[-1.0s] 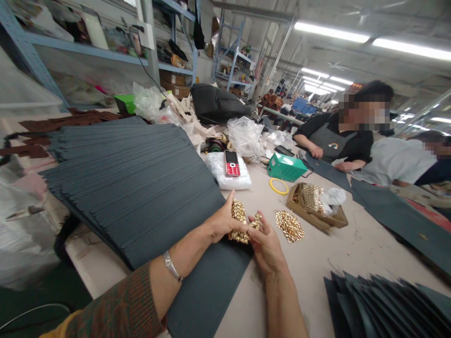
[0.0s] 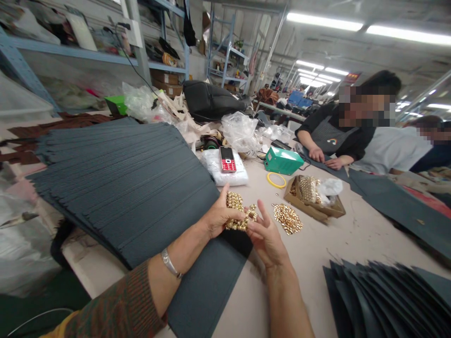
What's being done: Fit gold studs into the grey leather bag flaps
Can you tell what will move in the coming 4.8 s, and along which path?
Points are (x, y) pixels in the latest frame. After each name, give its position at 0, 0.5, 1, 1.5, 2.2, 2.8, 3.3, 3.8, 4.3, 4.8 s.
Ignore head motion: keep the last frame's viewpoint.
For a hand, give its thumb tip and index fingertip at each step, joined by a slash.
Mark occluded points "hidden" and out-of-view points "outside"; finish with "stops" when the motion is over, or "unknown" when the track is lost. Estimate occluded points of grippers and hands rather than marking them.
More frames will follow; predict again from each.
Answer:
bunch of gold studs: (235, 212) (235, 212) (235, 212) (235, 210) (235, 209) (233, 206) (234, 207) (235, 205) (232, 204) (230, 203)
left hand: (247, 216)/(228, 186) (247, 216)/(227, 184) (250, 221)/(227, 185) (248, 220)/(227, 184) (247, 216)/(227, 183) (246, 218)/(224, 182) (246, 219)/(225, 182) (250, 218)/(225, 180) (247, 216)/(222, 181) (244, 212)/(220, 180)
right hand: (249, 222)/(258, 201) (250, 221)/(261, 199) (248, 219)/(261, 201) (247, 220)/(258, 203) (253, 216)/(256, 203) (245, 215)/(261, 201) (244, 217)/(254, 205) (246, 214)/(259, 205) (248, 210)/(266, 203) (245, 213)/(259, 202)

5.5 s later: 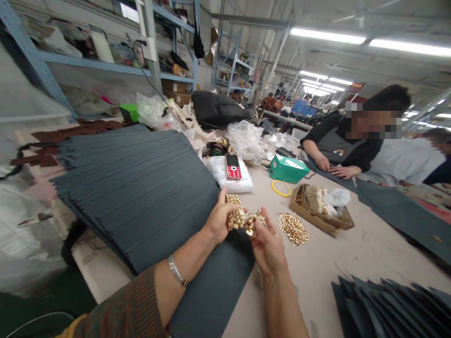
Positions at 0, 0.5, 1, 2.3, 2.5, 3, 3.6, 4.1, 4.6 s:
bunch of gold studs: (235, 212) (235, 215) (238, 218) (237, 219) (238, 218) (237, 219) (238, 217) (241, 221) (245, 225)
strip of gold studs: (254, 222) (264, 197) (264, 191) stops
left hand: (240, 205)/(227, 187) (238, 203)/(226, 189) (239, 205)/(230, 194) (239, 206)/(230, 195) (239, 206)/(230, 195) (239, 206)/(229, 196) (240, 201)/(241, 198) (245, 201)/(248, 194) (249, 204)/(253, 198)
right hand: (255, 221)/(262, 209) (260, 193)/(264, 190) (267, 189)/(266, 184) (263, 189)/(261, 188) (263, 189)/(262, 189) (272, 184)/(272, 184) (267, 183)/(267, 182) (247, 211)/(250, 204) (251, 216)/(253, 209)

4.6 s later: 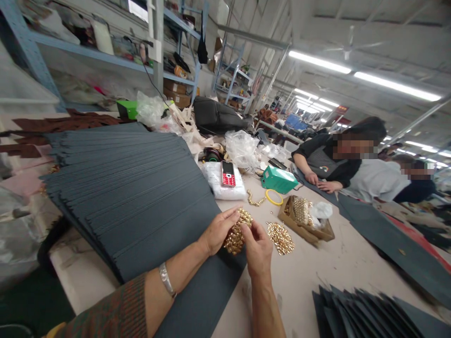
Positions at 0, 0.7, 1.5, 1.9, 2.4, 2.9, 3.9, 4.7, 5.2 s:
bunch of gold studs: (237, 233) (239, 231) (233, 222) (234, 227) (236, 221) (237, 231) (237, 243) (235, 243) (233, 240)
left hand: (242, 213)/(246, 207) (239, 212)/(246, 219) (232, 211)/(234, 220) (234, 213)/(234, 221) (238, 218)/(236, 225) (238, 217)/(238, 225) (243, 221)/(242, 230) (242, 218)/(241, 227) (238, 211)/(237, 221)
right hand: (243, 224)/(245, 218) (256, 222)/(251, 216) (239, 224)/(237, 219) (242, 224)/(235, 229) (243, 224)/(233, 233) (245, 223)/(239, 227) (249, 224)/(244, 225) (253, 224)/(242, 228) (246, 224)/(242, 220)

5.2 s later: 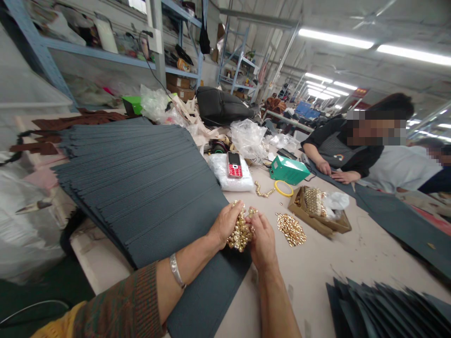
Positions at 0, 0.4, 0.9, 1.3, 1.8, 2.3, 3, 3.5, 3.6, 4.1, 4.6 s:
bunch of gold studs: (240, 230) (238, 229) (236, 224) (235, 226) (234, 223) (231, 219) (225, 210) (226, 211) (225, 211) (229, 215) (234, 223)
strip of gold studs: (252, 214) (253, 214) (252, 216) (251, 222) (251, 223) (250, 224) (249, 222) (247, 223) (246, 222) (252, 222) (253, 234)
left hand: (246, 201)/(245, 211) (245, 201)/(243, 210) (248, 216)/(242, 206) (248, 220)/(244, 209) (245, 217)/(239, 206) (242, 212)/(238, 201) (236, 202)/(226, 197) (237, 201)/(225, 198) (235, 200)/(224, 198) (227, 188)/(230, 200) (238, 196)/(242, 203)
right hand: (254, 213)/(250, 210) (249, 217)/(250, 209) (247, 224)/(250, 208) (241, 231)/(248, 209) (239, 231)/(248, 208) (241, 229)/(248, 210) (239, 227)/(254, 206) (236, 228)/(251, 207) (236, 229)/(250, 206) (243, 228)/(254, 206) (249, 222)/(252, 215)

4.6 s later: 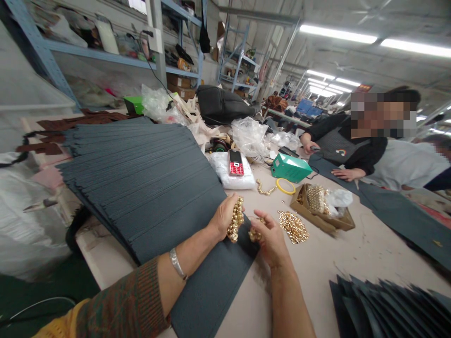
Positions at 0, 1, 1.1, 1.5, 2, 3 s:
bunch of gold studs: (236, 220) (239, 233) stops
strip of gold studs: (255, 231) (264, 236) (263, 234) (255, 233) (252, 216) (254, 220)
left hand: (239, 193)/(244, 200) (254, 208)/(255, 208) (256, 210)/(255, 205) (257, 209)/(255, 210) (249, 203)/(249, 206) (260, 215)/(260, 211)
right hand: (251, 220)/(254, 212) (259, 215)/(259, 217) (258, 214)/(259, 215) (254, 210)/(250, 216) (252, 217)/(255, 205) (262, 213)/(258, 210)

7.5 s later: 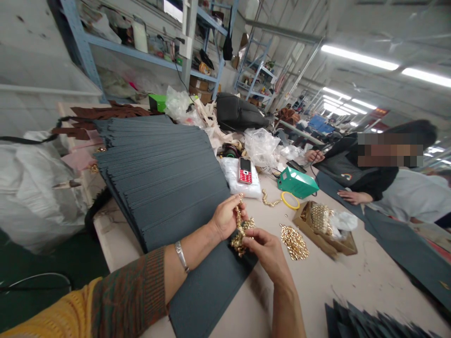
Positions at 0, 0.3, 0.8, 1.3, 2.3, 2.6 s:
strip of gold studs: (243, 222) (243, 222) (243, 221) (257, 218) (264, 208) (267, 205)
left hand: (242, 197)/(246, 195) (239, 196)/(243, 195) (239, 197)/(242, 192) (244, 202)/(240, 195) (250, 202)/(249, 203) (250, 204)/(250, 203)
right hand: (243, 238)/(243, 235) (248, 240)/(245, 234) (243, 240)/(241, 237) (267, 224)/(270, 220) unknown

